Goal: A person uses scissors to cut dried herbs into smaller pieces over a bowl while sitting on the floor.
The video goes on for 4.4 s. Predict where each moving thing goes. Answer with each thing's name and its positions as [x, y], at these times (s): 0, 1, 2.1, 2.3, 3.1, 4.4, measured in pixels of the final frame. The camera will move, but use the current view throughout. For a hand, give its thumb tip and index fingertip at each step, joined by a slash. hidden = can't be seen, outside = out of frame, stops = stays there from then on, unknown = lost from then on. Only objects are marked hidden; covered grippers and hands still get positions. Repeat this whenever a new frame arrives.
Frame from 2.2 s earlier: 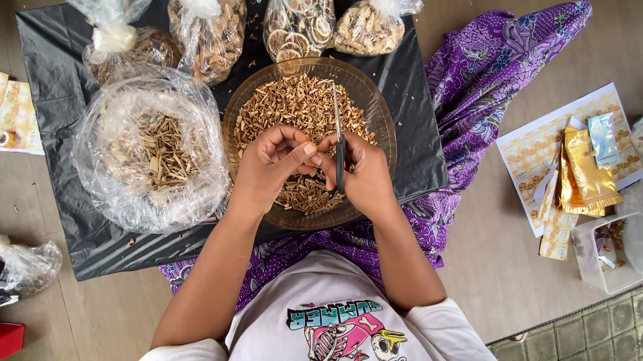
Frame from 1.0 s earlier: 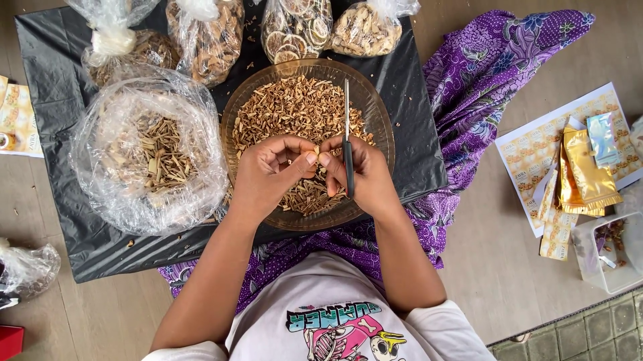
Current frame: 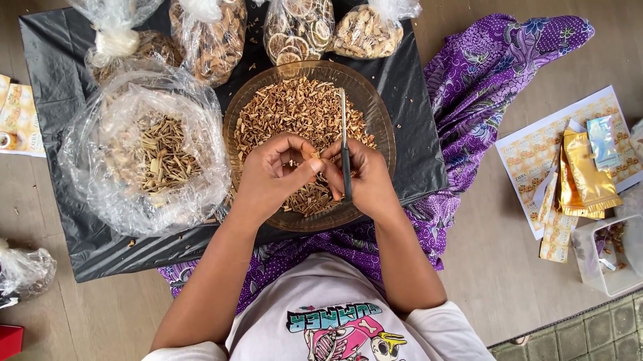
black-handled scissors: [345, 146] [351, 140] [350, 141] [348, 144] [348, 143] [324, 169]
small dried herb piece: [318, 160] [318, 148] [317, 145] [316, 146] [317, 150] [305, 143]
left hand: [317, 167]/[313, 158] [314, 154]/[315, 145] [308, 155]/[315, 148] [310, 154]/[314, 147] [311, 151]/[321, 152] [300, 152]/[301, 152]
right hand: [322, 165]/[323, 161] [325, 159]/[326, 152] [322, 156]/[327, 151] [320, 158]/[325, 150] [322, 153]/[326, 144] [311, 188]/[321, 187]

